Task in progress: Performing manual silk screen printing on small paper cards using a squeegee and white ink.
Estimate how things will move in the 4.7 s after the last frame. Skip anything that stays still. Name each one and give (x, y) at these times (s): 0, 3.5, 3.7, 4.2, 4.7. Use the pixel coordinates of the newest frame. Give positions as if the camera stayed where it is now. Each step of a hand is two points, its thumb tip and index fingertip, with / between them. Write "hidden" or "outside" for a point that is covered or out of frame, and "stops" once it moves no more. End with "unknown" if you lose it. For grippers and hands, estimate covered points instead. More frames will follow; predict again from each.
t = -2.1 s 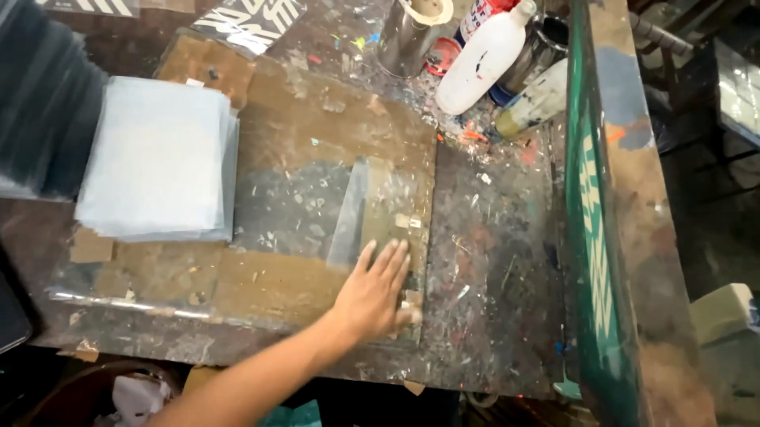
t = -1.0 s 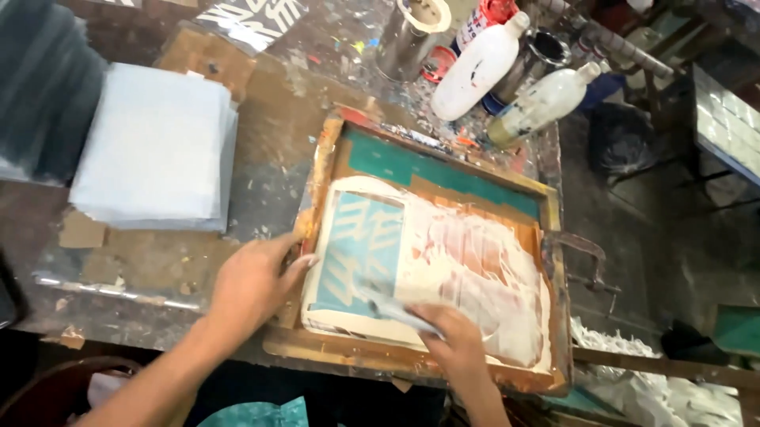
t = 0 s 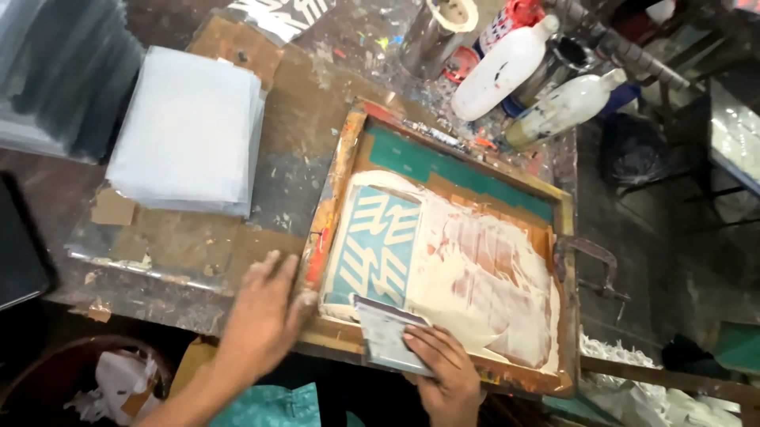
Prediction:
wooden silk screen frame: (439, 249) (522, 227) (442, 230) (445, 248) (445, 248)
metal squeegee: (392, 336) (587, 355) (501, 302) (396, 239) (370, 311)
left hand: (307, 294)/(285, 255) (402, 308)/(404, 246) (340, 252)/(336, 220) (375, 245)/(374, 212) (343, 342)/(349, 307)
right hand: (418, 365)/(410, 335) (552, 350)/(572, 329) (512, 336)/(516, 311) (419, 266)/(411, 243) (395, 345)/(379, 311)

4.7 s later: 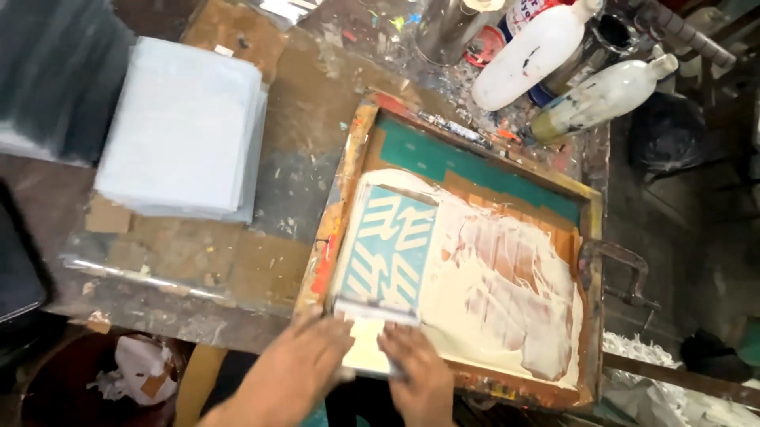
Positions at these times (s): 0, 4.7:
left hand: (343, 371)/(350, 332) (303, 291)/(327, 253)

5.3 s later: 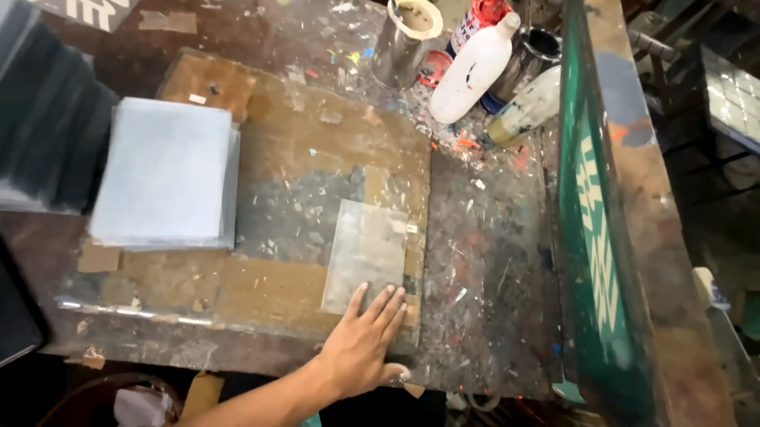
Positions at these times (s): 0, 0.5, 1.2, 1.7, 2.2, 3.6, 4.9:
wooden silk screen frame: hidden (447, 236) (417, 248) (426, 252) (426, 252) (403, 265) hidden
metal squeegee: hidden (537, 306) (470, 274) (383, 303) (361, 283) (399, 354) hidden
translucent sheet: (366, 257) hidden hidden hidden hidden hidden (159, 53)
left hand: (404, 374)/(398, 305) (314, 276)/(314, 233) (284, 280)/(278, 261) (327, 277)/(319, 246) (324, 315)/(338, 284) (292, 328)/(270, 286) (230, 277)/(236, 236)

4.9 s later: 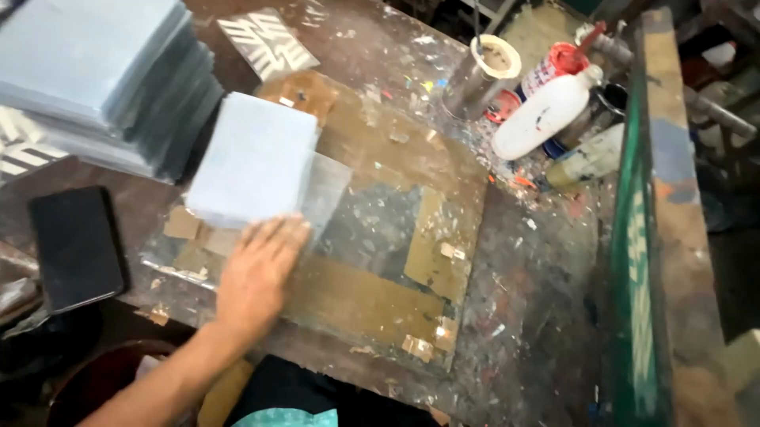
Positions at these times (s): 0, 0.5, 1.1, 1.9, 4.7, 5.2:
wooden silk screen frame: hidden hidden (485, 262) (471, 271) hidden hidden
metal squeegee: hidden hidden (533, 350) (414, 237) hidden hidden
translucent sheet: (303, 202) (420, 226) hidden hidden (254, 67) (254, 67)
translucent sheet: hidden hidden hidden hidden (290, 191) (414, 229)
left hand: (286, 264)/(299, 227) (454, 332)/(444, 272) (378, 288)/(379, 246) (393, 265)/(396, 243) (283, 251)/(294, 211) (445, 327)/(441, 271)

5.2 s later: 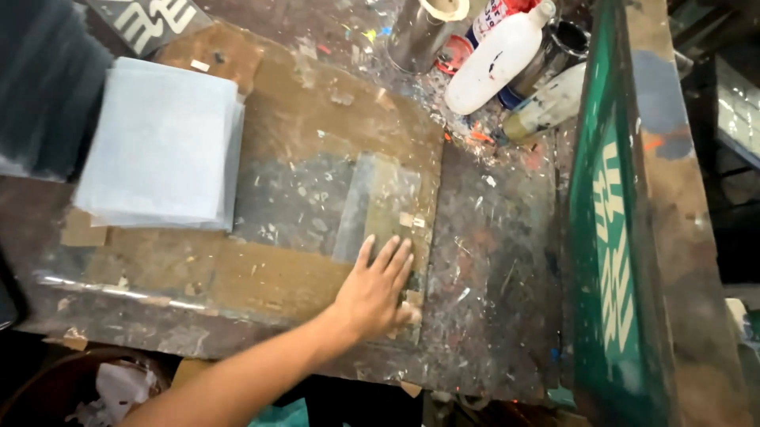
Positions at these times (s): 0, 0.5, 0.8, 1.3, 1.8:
wooden silk screen frame: hidden (518, 244) (437, 260) (436, 274) (436, 274)
metal squeegee: hidden hidden (421, 354) (380, 233) (365, 363)
translucent sheet: (376, 213) (382, 263) stops
left hand: (416, 314)/(408, 256) (394, 351)/(395, 283) (313, 290)/(288, 261) (360, 258)/(363, 234) (305, 365)/(293, 304)

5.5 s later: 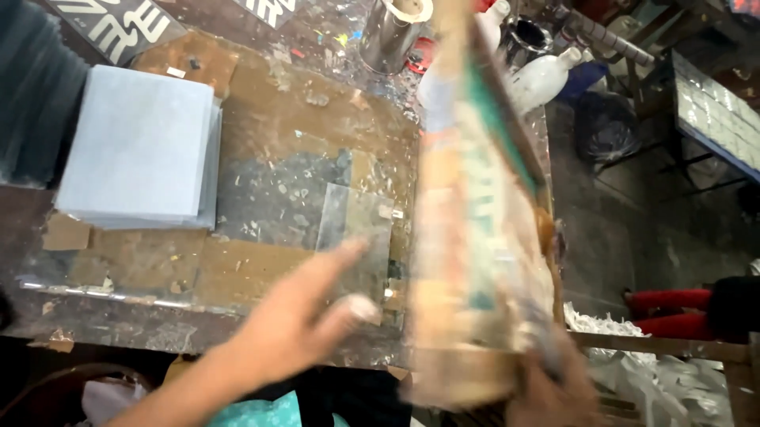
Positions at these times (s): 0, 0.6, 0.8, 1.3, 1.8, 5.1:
metal squeegee: hidden (367, 288) (357, 205) (342, 347) (386, 354) hidden
left hand: (366, 316)/(365, 249) (316, 256)/(303, 233) (340, 232)/(343, 205) (317, 376)/(306, 325) (283, 321)/(260, 279) (382, 301)/(375, 248)

